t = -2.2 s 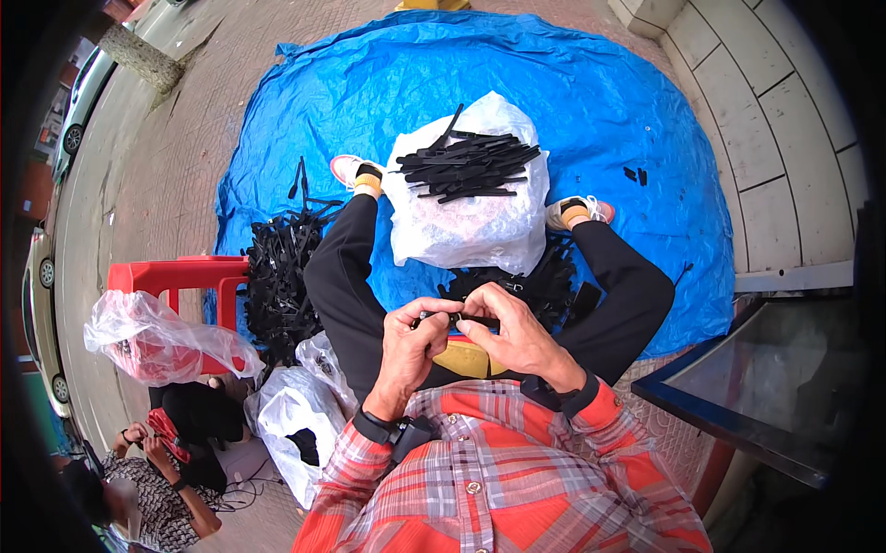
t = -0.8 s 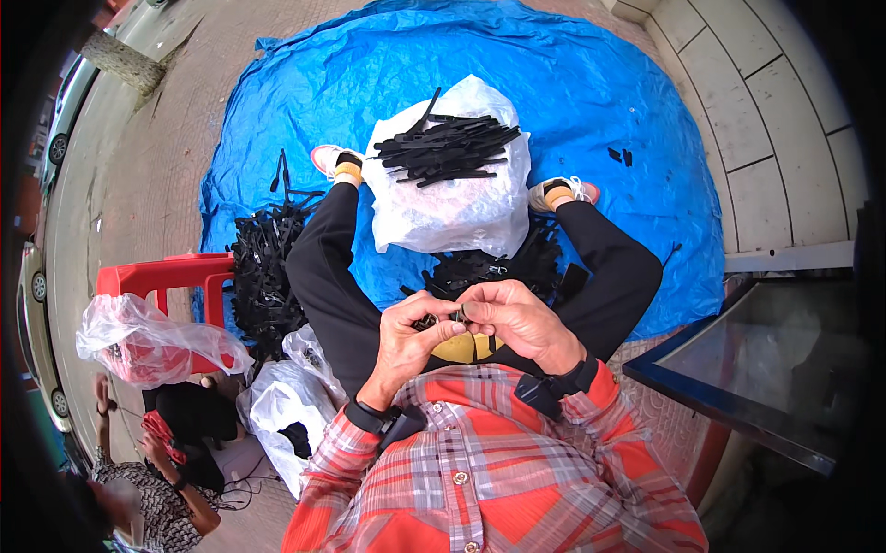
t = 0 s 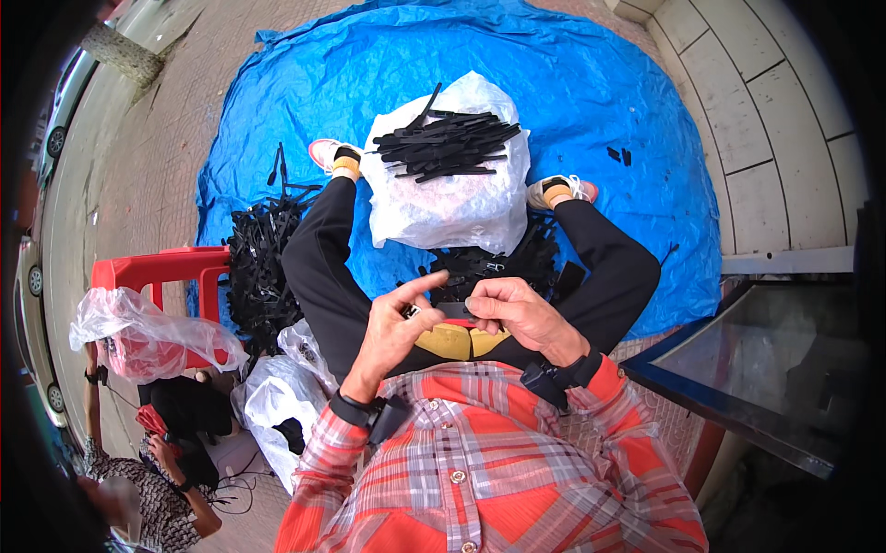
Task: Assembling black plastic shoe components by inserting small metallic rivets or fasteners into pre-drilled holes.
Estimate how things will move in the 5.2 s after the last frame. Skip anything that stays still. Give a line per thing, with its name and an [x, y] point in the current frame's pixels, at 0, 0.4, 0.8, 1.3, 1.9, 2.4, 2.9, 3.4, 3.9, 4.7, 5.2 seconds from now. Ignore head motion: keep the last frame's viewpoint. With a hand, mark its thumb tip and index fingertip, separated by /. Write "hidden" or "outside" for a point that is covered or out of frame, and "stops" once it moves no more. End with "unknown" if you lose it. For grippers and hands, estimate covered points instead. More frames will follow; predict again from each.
black strap: hidden hidden hidden hidden [490, 199] [460, 306] [446, 309] [428, 307] [438, 279] [441, 286] [441, 299]
handful of small metal fasteners: [410, 311] [430, 303] [417, 320] [417, 293] [409, 279] [401, 301] [398, 305] [402, 317] [400, 303] stops
left hand: [446, 312]/[448, 287] [451, 292]/[452, 309] [419, 297]/[438, 295] [421, 278]/[435, 285] [412, 253]/[425, 256] [424, 296]/[435, 281] [430, 306]/[435, 287] [440, 313]/[436, 299] [437, 292]/[431, 282] [431, 290]/[433, 278] [438, 293]/[438, 289]
right hand: [465, 307]/[471, 323] [471, 294]/[477, 307] [490, 232]/[496, 228] [461, 155]/[458, 151] [490, 195]/[482, 170] [464, 301]/[456, 295] [451, 299]/[444, 299] [444, 302]/[442, 298] [437, 280]/[441, 282] [446, 272]/[444, 288] [443, 281]/[445, 292]

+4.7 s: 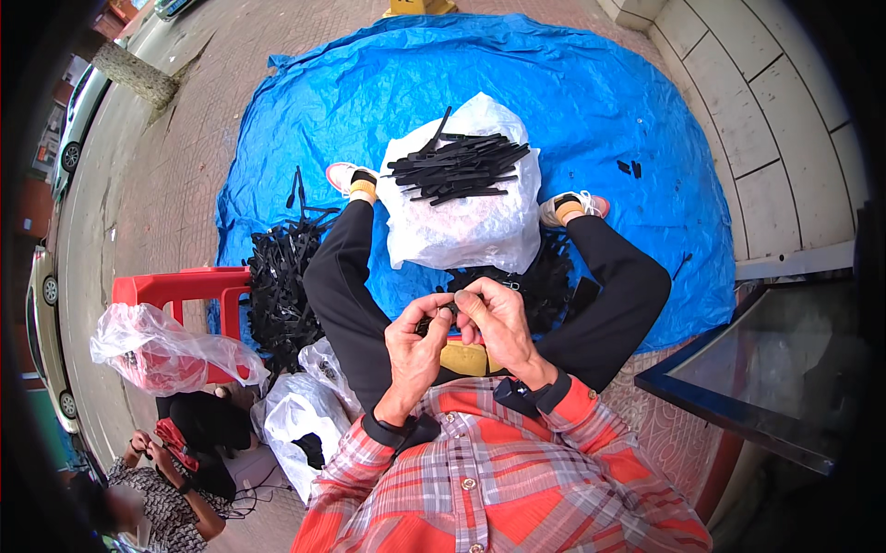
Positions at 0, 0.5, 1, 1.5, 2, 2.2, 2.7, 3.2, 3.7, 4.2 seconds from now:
black strap: [455, 307] [456, 319] [443, 303] [452, 306] [445, 302] [445, 309] [464, 320] [465, 322] [451, 318] [463, 305]
left hand: [446, 310]/[448, 299] [453, 313]/[453, 309] [445, 309]/[447, 291] [435, 316]/[447, 298] [452, 314]/[453, 297] [454, 319]/[452, 307] [467, 326]/[461, 316] [470, 332]/[465, 318] [431, 299]/[451, 311] [457, 304]/[462, 307]
right hand: [460, 294]/[459, 309] [457, 302]/[460, 312] [452, 326]/[450, 304] [461, 320]/[453, 300] [466, 312]/[462, 292] [464, 314]/[452, 291] [466, 305]/[466, 308] [467, 317]/[467, 305] [471, 303]/[475, 321] [469, 307]/[473, 314]

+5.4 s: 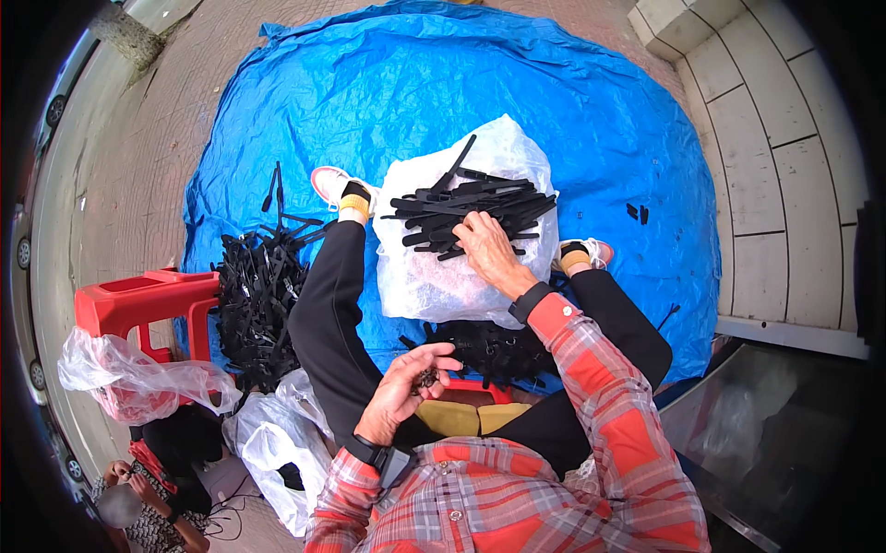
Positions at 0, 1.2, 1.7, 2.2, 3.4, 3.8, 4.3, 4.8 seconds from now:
black strap: hidden [490, 402] [489, 403] [474, 415] [478, 425] [469, 428] [463, 434] [480, 403]
handful of small metal fasteners: [424, 379] [449, 419] [447, 431] [442, 418] [433, 424] [433, 428] [439, 437] [444, 418]
left hand: [431, 354]/[446, 357] [452, 405]/[466, 402] [454, 414]/[468, 412] [457, 390]/[465, 390] [452, 414]/[461, 400] [463, 431]/[463, 416] [475, 436]/[473, 426] [477, 415]/[473, 407]
right hand: [462, 242]/[463, 238] [498, 413]/[493, 396] [496, 416]/[491, 399] [480, 425]/[474, 409] unknown

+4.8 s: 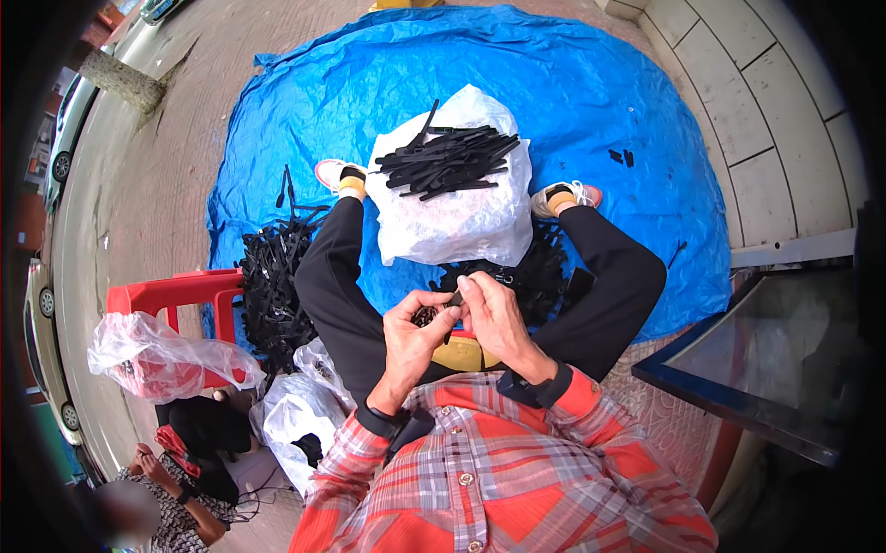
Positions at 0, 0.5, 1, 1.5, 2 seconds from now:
right hand: [455, 293]/[466, 296] [459, 288]/[456, 304] [463, 297]/[462, 310] stops

